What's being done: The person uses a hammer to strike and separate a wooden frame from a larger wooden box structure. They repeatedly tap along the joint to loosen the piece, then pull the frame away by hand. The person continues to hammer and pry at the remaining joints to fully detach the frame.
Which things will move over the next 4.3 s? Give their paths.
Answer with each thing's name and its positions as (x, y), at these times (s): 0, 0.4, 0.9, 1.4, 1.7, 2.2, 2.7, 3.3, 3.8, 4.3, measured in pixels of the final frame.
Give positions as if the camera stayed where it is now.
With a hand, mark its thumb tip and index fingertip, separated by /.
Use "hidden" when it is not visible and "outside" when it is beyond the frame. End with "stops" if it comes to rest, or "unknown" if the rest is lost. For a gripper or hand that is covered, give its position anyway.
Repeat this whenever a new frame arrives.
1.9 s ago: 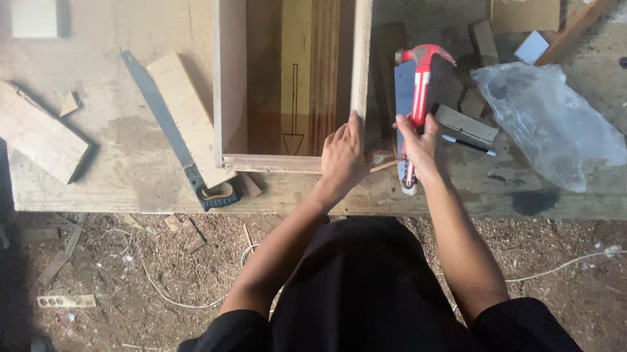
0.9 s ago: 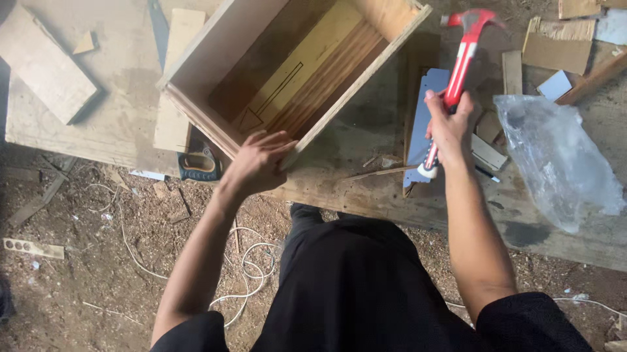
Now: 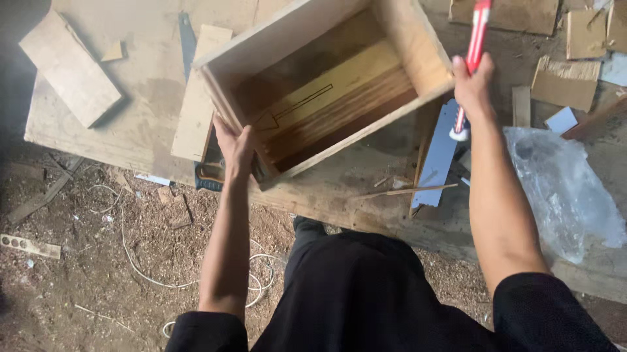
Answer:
red claw hammer: (474, 54) (479, 89) (464, 62) (458, 64) (492, 85) (484, 142) (461, 162) (531, 186) (515, 205) (580, 122)
open wooden box: (325, 86) (327, 71) (320, 70) (318, 73) (329, 63) (335, 69) (329, 98) (330, 108) (337, 104) (338, 105)
left hand: (248, 132)/(224, 112) (236, 91)/(216, 63) (226, 75)/(208, 43) (226, 72)/(212, 68) (221, 55)/(207, 44) (224, 97)/(176, 80) (396, 166)/(411, 117) (415, 121)/(424, 85) (413, 128)/(434, 90) (424, 127)/(433, 91)
right hand: (457, 57)/(484, 44) (448, 101)/(462, 101) (430, 69)/(458, 66) (425, 77)/(450, 72) (446, 95)/(473, 93) (438, 145)/(458, 150) (428, 163)/(442, 166) (523, 195)/(511, 195) (516, 203)/(521, 208) (577, 134)/(579, 121)

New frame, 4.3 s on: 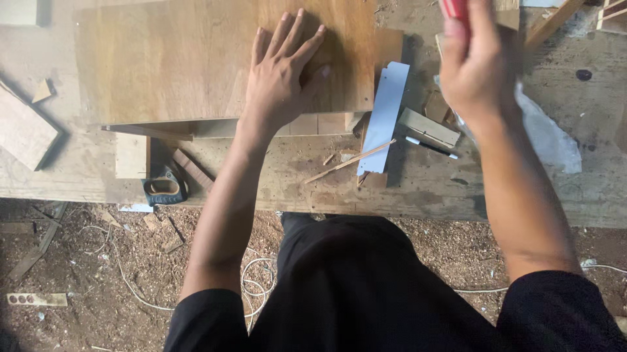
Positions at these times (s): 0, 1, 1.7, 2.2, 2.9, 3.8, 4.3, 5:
red claw hammer: (455, 12) (437, 126) (425, 102) (377, 120) (396, 49) (263, 96) (199, 142) (273, 120)
open wooden box: (227, 64) (223, 57) (214, 65) (236, 67) (256, 75) (263, 88) stops
long light wooden plank: (132, 156) (132, 156) (132, 156) (132, 156) (132, 156) (126, 121) (127, 120) (99, 111)
left hand: (326, 67)/(322, 26) (326, 69)/(322, 26) (258, 77)/(253, 55) (169, 130)/(149, 128) (159, 109)/(158, 130) (157, 177)/(116, 181) (155, 173)/(107, 161) (152, 183)/(136, 129)
right hand: (455, 24)/(455, 12) (445, 123)/(447, 122) (400, 115)/(412, 108) (345, 121)/(370, 110) (378, 61)/(390, 54) (248, 108)/(263, 105) (183, 151)/(197, 146) (253, 126)/(267, 127)

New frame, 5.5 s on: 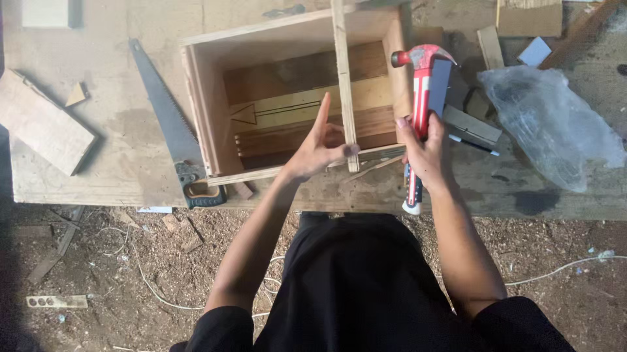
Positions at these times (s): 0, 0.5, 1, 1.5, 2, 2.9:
red claw hammer: (419, 119) (429, 116) (430, 117) (430, 117) (433, 116) (456, 102)
long light wooden plank: (345, 80) (352, 77) (351, 82) (352, 78) (358, 73) (369, 72)
left hand: (355, 150)/(322, 94) (358, 142)/(328, 95) (358, 144)/(336, 104) (356, 134)/(339, 98) (361, 126)/(344, 89) (365, 137)/(342, 95)
right hand: (401, 122)/(407, 124) (411, 117)/(418, 121) (411, 117)/(417, 121) (414, 117)/(418, 121) (415, 116)/(419, 121) (447, 100)/(446, 108)

